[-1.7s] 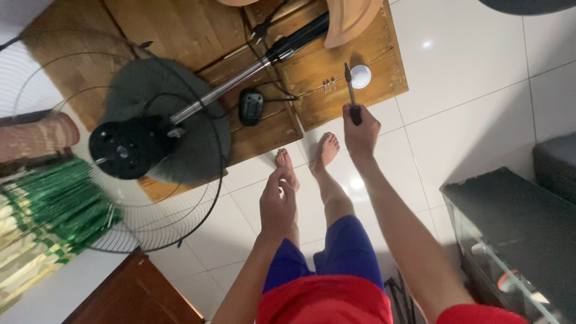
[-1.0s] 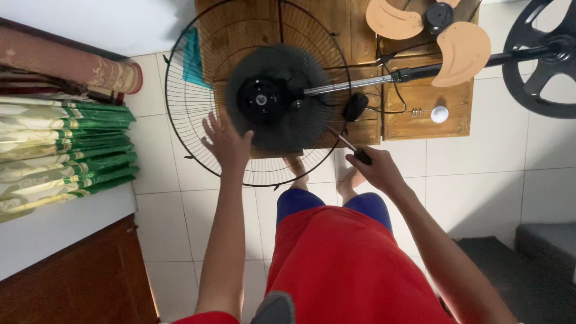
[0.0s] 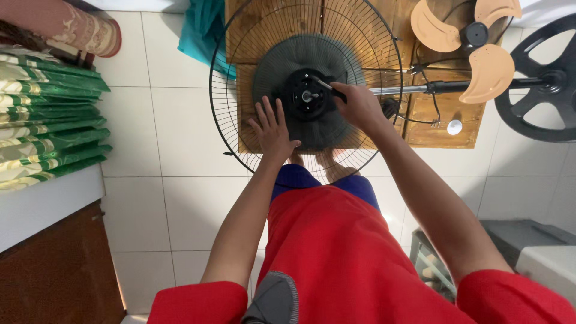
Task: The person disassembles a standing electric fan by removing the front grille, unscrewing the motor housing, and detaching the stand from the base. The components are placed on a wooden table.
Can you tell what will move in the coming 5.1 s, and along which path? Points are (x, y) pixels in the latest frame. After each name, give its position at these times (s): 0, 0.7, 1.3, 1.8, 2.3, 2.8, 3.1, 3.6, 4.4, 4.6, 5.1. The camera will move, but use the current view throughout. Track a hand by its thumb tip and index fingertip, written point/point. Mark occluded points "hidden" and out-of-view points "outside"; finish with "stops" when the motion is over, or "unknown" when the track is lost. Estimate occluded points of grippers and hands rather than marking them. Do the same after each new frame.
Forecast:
black-handled screwdriver: (329, 87) (325, 87) (324, 86) (330, 75) (332, 77) (331, 81) (318, 76) (316, 77) (313, 77) (321, 73) (315, 78)
right hand: (335, 100)/(331, 84) (331, 94)/(325, 83) (331, 97)/(326, 84) (331, 69)/(329, 82) (330, 72)/(331, 82) (324, 75)/(326, 85) (314, 76)/(319, 81) (320, 98)/(317, 93) (327, 81)/(326, 73) (319, 70)/(322, 69) (323, 86)/(330, 88)

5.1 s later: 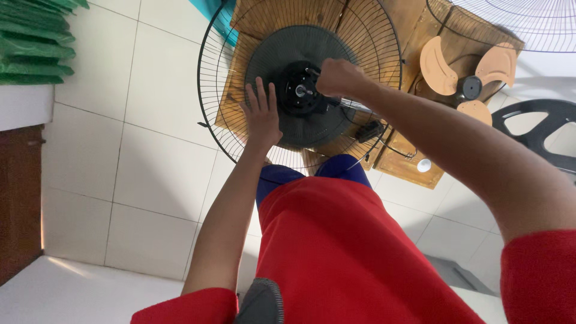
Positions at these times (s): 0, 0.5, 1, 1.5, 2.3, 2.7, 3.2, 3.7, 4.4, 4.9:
black-handled screwdriver: (320, 75) (333, 75) (317, 68) (328, 67) (332, 70) (319, 76) (327, 75) (320, 77) (327, 75) (325, 77)
left hand: (281, 131)/(271, 84) (278, 129)/(270, 83) (269, 120)/(266, 81) (271, 122)/(268, 80) (273, 124)/(272, 84) unknown
right hand: (326, 86)/(331, 91) (335, 70)/(335, 81) (332, 85)/(337, 81) (326, 63)/(329, 78) (329, 65)/(335, 77) (335, 86)/(345, 88) (324, 75)/(329, 84) (337, 96)/(342, 86) (331, 81)/(340, 83) (323, 77)/(335, 82)

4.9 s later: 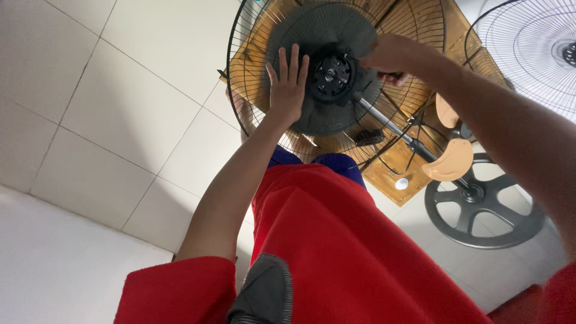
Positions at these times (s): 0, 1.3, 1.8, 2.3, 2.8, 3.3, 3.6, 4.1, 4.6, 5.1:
black-handled screwdriver: (368, 64) (366, 66) (371, 58) (374, 62) (380, 72) (383, 80) (377, 73) (379, 79) (384, 69) (386, 78)
left hand: (290, 98)/(304, 56) (292, 96)/(307, 56) (293, 95)/(305, 54) (301, 93)/(311, 52) (306, 99)/(315, 61) (308, 101)/(318, 63) (308, 102)/(321, 64) (313, 98)/(322, 65) stops
right hand: (367, 64)/(376, 74) (372, 81)/(380, 88) (377, 47)/(376, 66) (378, 70)/(387, 75) (386, 63)/(377, 80) (384, 82)/(385, 88) (386, 91)/(396, 81) (386, 74)/(376, 83) (398, 86)/(404, 73) (401, 74)/(389, 87)

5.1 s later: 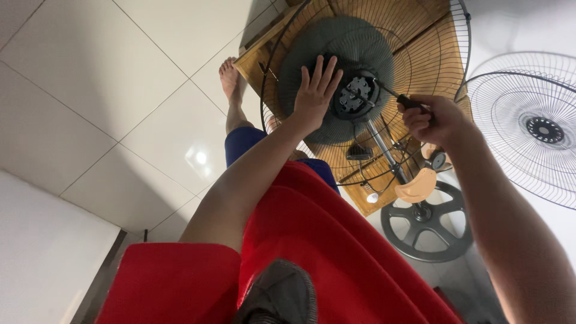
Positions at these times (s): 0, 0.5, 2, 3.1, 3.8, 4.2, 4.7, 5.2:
black-handled screwdriver: (400, 98) (393, 101) (398, 87) (380, 68) (375, 67) (380, 73) stops
left hand: (322, 102)/(341, 71) (318, 103)/(341, 70) (318, 95)/(341, 60) (350, 84)/(356, 70) (346, 80)/(346, 73) stops
right hand: (416, 98)/(402, 108) (405, 106)/(401, 107) (399, 98)/(407, 104) (381, 79)/(395, 77) (380, 87)/(385, 94) (382, 84)/(383, 95) (382, 84)/(390, 73) (386, 84)/(397, 95)

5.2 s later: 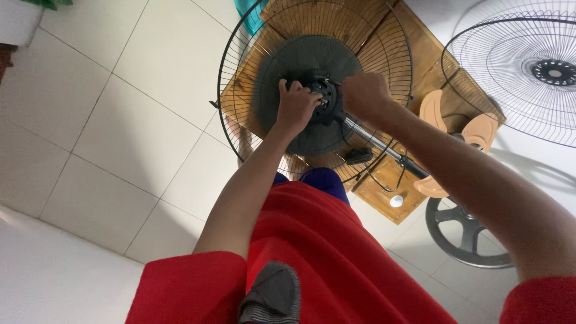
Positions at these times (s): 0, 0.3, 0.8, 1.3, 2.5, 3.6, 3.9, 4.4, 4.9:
black-handled screwdriver: (341, 86) (342, 82) (348, 89) (354, 90) (359, 108) (346, 93) (346, 100) (343, 103) (340, 62)
black wire rear fan grille: (315, 88) (315, 88) (315, 88) (318, 98) (315, 110) (324, 110) (336, 108) (345, 94) (350, 82)
left hand: (319, 103)/(318, 98) (317, 103)/(318, 98) (318, 102)/(318, 96) (300, 106)/(293, 119) (303, 117)/(297, 133) (292, 121)/(287, 135) (297, 125)/(289, 137) stops
right hand: (347, 94)/(361, 100) (346, 91)/(351, 90) (351, 96)/(358, 98) (361, 87)/(365, 97) (360, 104)/(371, 111) (346, 98)/(359, 97) (349, 109)/(357, 109) (341, 110)/(349, 107) (333, 68)/(339, 75)

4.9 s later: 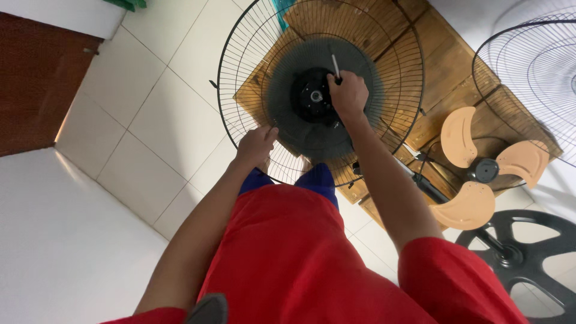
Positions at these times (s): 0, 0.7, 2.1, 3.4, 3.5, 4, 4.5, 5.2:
black-handled screwdriver: (337, 72) (328, 67) (329, 78) (326, 74) (327, 75) (353, 91) (373, 148) (374, 190)
black wire rear fan grille: (320, 88) (320, 88) (322, 86) (319, 89) (319, 90) (322, 94) (317, 91) (335, 79)
left hand: (276, 129)/(273, 140) (282, 135)/(278, 143) (279, 137)/(274, 147) (281, 141)/(276, 149) (283, 140)/(278, 146) (315, 135)/(310, 99) (311, 130)/(307, 97) (311, 133)/(318, 100)
right hand: (328, 77)/(335, 85) (328, 79)/(335, 82) (336, 83)/(343, 81) (330, 84)/(337, 89) (331, 86)/(337, 89) (348, 94)/(354, 101) (363, 149)/(364, 157) (362, 185)/(354, 190)

